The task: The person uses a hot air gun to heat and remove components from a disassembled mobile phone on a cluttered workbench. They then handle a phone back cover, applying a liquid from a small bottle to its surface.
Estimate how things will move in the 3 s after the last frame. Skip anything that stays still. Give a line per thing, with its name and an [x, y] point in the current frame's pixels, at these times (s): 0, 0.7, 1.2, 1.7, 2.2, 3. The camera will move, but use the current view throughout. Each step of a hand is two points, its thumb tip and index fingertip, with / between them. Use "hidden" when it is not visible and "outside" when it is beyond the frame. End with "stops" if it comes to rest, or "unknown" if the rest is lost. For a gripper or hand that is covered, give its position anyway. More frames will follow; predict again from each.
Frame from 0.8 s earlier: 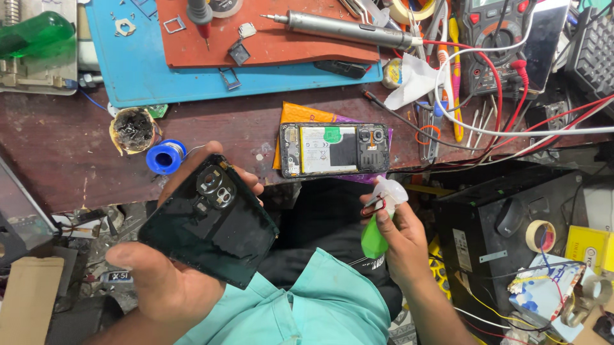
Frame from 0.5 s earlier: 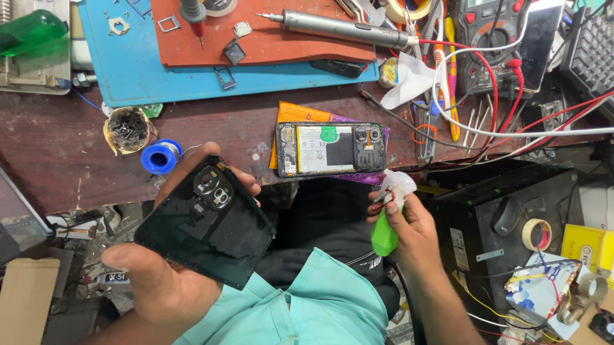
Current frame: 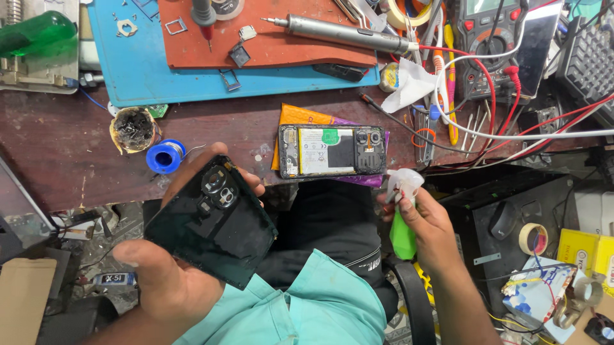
small green bottle with white tissue: [403, 218] [421, 181] [426, 167] [408, 157] [387, 150] [363, 145]
left hand: [114, 254]/[220, 153] [118, 256]/[224, 154] [115, 256]/[227, 152] [118, 261]/[232, 156] [114, 269]/[237, 156] [103, 278]/[237, 151]
right hand: [401, 199]/[388, 187] [413, 162]/[400, 164] [412, 147]/[402, 149] [387, 132]/[380, 142] [361, 133]/[356, 145] [332, 126]/[328, 126]

